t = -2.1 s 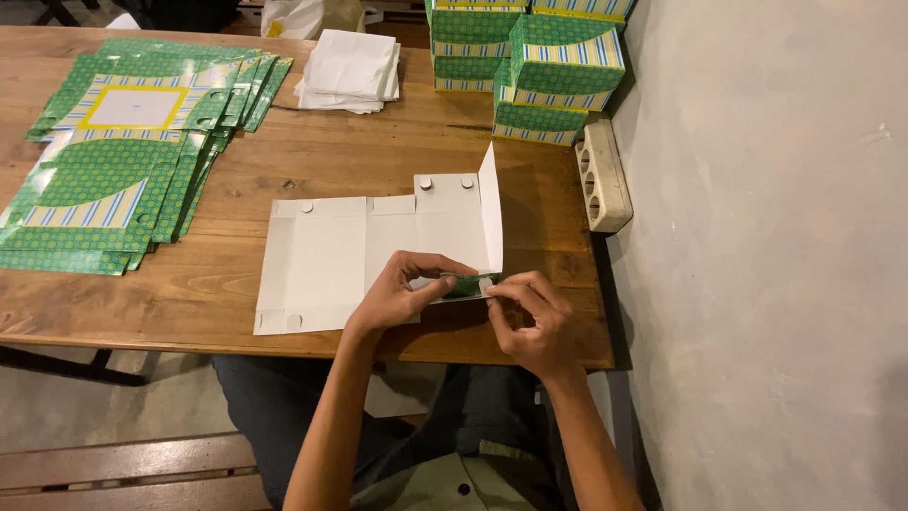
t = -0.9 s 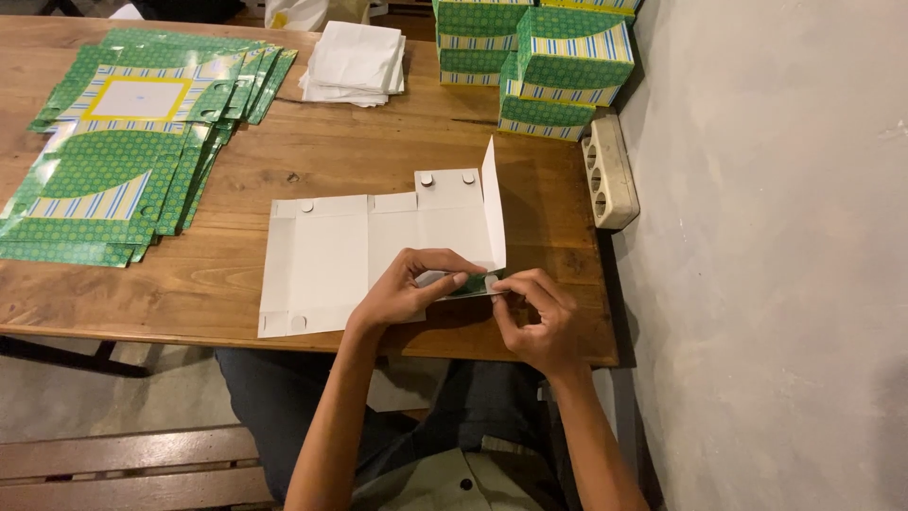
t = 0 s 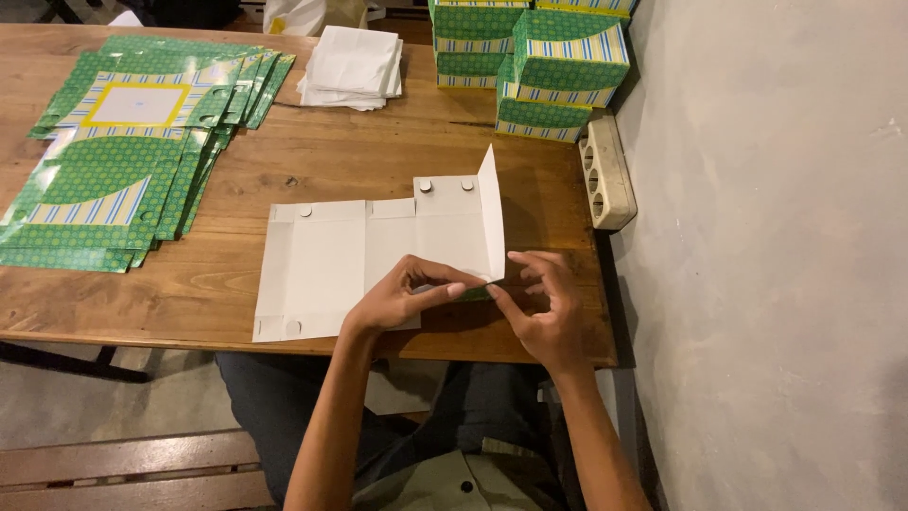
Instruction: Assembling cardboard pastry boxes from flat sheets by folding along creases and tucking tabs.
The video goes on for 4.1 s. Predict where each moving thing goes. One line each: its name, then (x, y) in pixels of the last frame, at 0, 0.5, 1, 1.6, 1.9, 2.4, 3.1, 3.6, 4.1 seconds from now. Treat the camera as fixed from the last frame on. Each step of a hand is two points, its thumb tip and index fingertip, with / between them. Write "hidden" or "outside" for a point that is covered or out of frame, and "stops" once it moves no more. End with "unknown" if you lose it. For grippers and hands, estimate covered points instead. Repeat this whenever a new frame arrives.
green and white cardboard pastry box: (392, 257) (391, 257) (387, 262) (391, 259) (400, 257) (412, 265) (420, 278) (438, 244) (426, 237)
left hand: (466, 293)/(484, 287) (453, 303)/(472, 263) (436, 313)/(445, 297) (435, 315)/(445, 304) (437, 319)/(449, 309) (396, 328)/(407, 309) (335, 321)/(348, 297) (312, 255)/(332, 229) (354, 269)/(349, 258)
right hand: (491, 288)/(511, 258) (492, 283)/(493, 283) (487, 291)/(483, 270) (507, 228)/(491, 193) (537, 223)/(530, 195) (522, 275)/(513, 259) (469, 304)/(453, 277) (424, 367)/(444, 290) (395, 344)/(396, 294)

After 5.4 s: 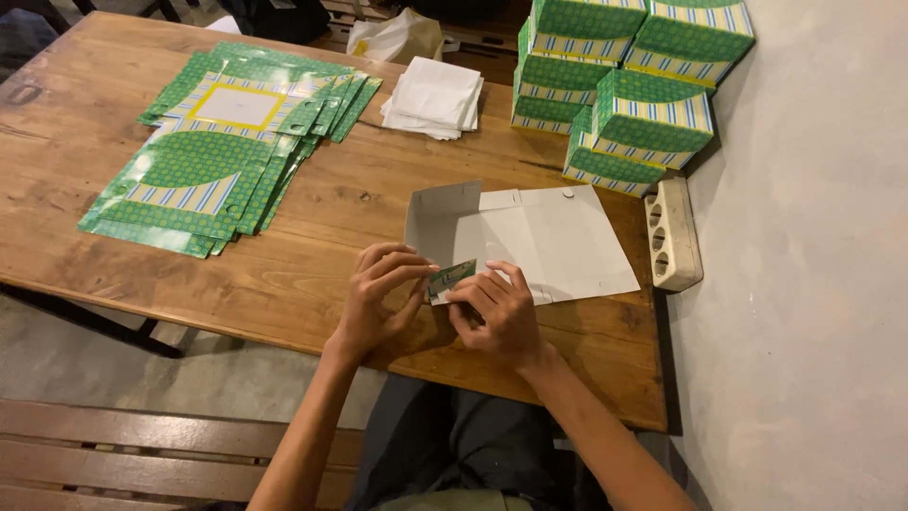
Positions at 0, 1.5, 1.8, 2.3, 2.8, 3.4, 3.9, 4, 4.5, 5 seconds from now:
green and white cardboard pastry box: (504, 244) (508, 248) (508, 248) (507, 250) (487, 248) (488, 254) (465, 245) (461, 241) (452, 238) (459, 244)
left hand: (427, 285)/(436, 275) (433, 305)/(435, 287) (431, 302)/(436, 288) (431, 299)/(437, 292) (417, 283)/(420, 257) (429, 291)/(432, 283) (434, 299)/(434, 292) (434, 299)/(435, 292) stops
right hand: (449, 300)/(448, 301) (447, 300)/(451, 271) (446, 297)/(454, 284) (448, 295)/(454, 285) (511, 299)/(498, 265) (508, 302)/(506, 302) (460, 262)/(466, 267) (447, 259)/(455, 265) (443, 263)/(459, 273) (467, 274)/(464, 269)

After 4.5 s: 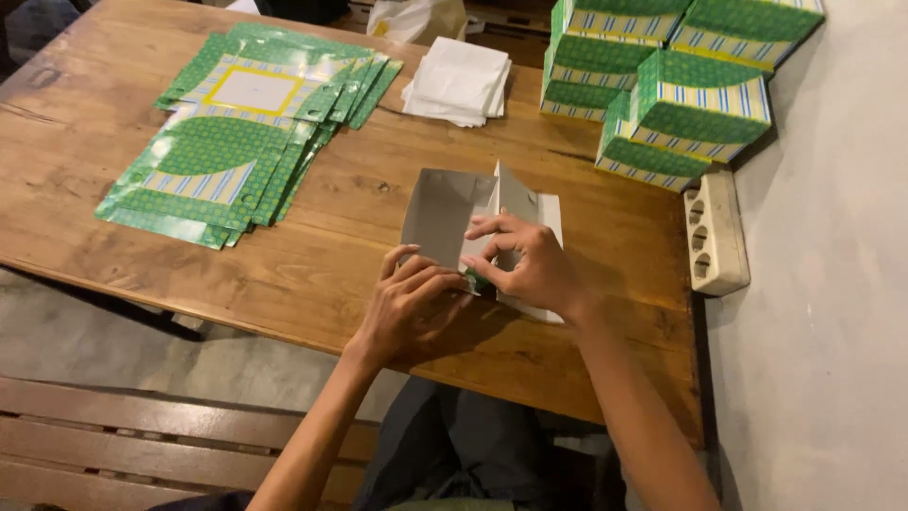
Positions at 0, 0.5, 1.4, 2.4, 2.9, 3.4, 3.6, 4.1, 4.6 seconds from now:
right hand: (466, 261)/(484, 273) (493, 274)/(489, 268) (475, 274)/(480, 270) (475, 277)/(480, 276) (474, 279)/(479, 279) (471, 284)/(477, 283) (469, 285)/(474, 286) (464, 291)/(472, 288) (459, 289)/(468, 289)

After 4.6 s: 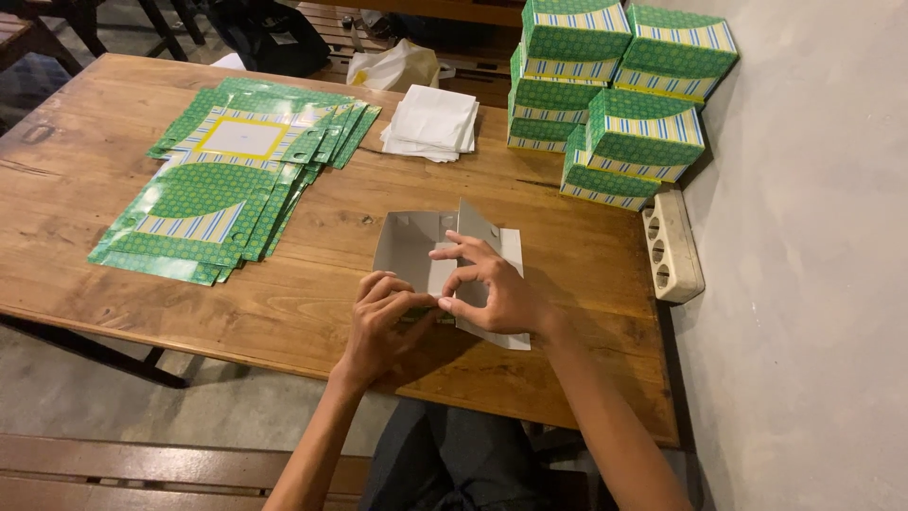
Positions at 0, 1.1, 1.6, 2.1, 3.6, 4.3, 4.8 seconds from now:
green and white cardboard pastry box: (447, 268) (487, 312) (473, 317) (449, 281) (494, 248) (484, 249) (480, 249)
left hand: (437, 311)/(435, 304) (437, 290)/(441, 273) (491, 340)/(491, 248) (467, 356)/(477, 309) (484, 276)/(488, 272) (475, 285)/(487, 267) (478, 286)/(484, 280)
right hand: (439, 307)/(448, 307) (503, 320)/(495, 307) (472, 313)/(483, 315) (483, 317)/(480, 307) (501, 303)/(498, 293) (493, 292)/(495, 297) (488, 292)/(496, 300)

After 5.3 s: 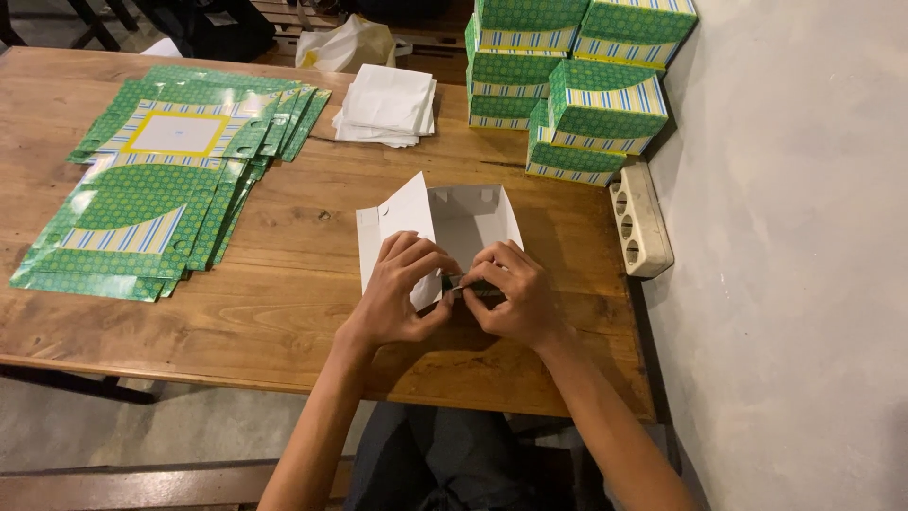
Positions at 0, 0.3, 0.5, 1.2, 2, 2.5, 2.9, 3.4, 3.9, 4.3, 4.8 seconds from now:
green and white cardboard pastry box: (447, 243) (446, 245) (446, 244) (448, 243) (452, 245) (471, 271) (467, 270) (479, 231) (469, 238) (448, 232) (452, 235)
left hand: (452, 302)/(455, 276) (454, 301)/(454, 277) (453, 297)/(451, 277) (446, 299)/(451, 283) (446, 296)/(450, 286) (413, 276)/(419, 274) (414, 237)/(387, 224) (412, 191)/(394, 155) (448, 233)/(446, 232) (488, 265)/(472, 265) (480, 235)/(473, 242)
right hand: (460, 283)/(469, 287) (457, 287)/(467, 279) (461, 289)/(468, 278) (462, 283)/(463, 275) (489, 259)/(489, 250) (553, 225)/(542, 225) (540, 203)/(537, 215) (545, 183)/(565, 159) (521, 209)/(527, 202) (493, 245)/(489, 225) (503, 230)/(507, 218)

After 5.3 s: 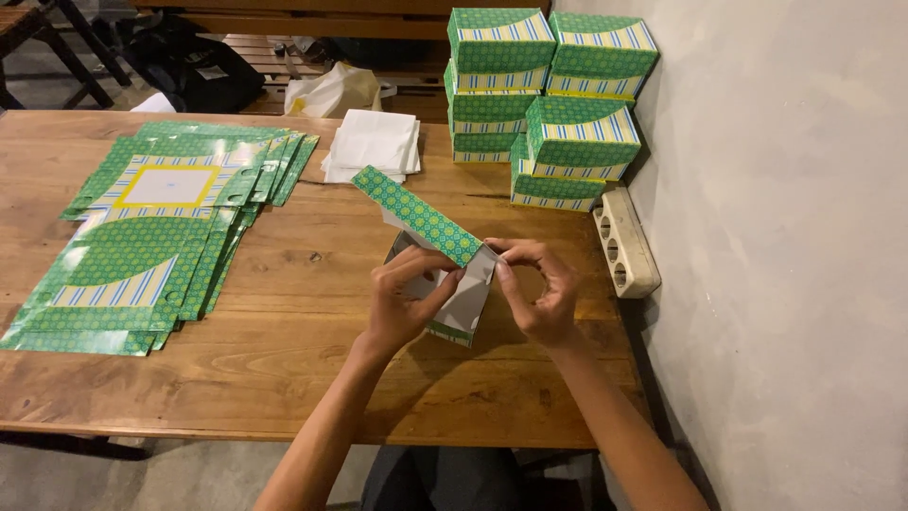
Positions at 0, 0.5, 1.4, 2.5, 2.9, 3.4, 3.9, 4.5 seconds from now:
right hand: (496, 262)/(502, 259) (481, 271)/(487, 270) (486, 277)/(489, 276) (484, 275)/(489, 274) (476, 280)/(484, 279) (475, 276)/(478, 275) (473, 277)/(476, 274) (521, 247)/(528, 244)

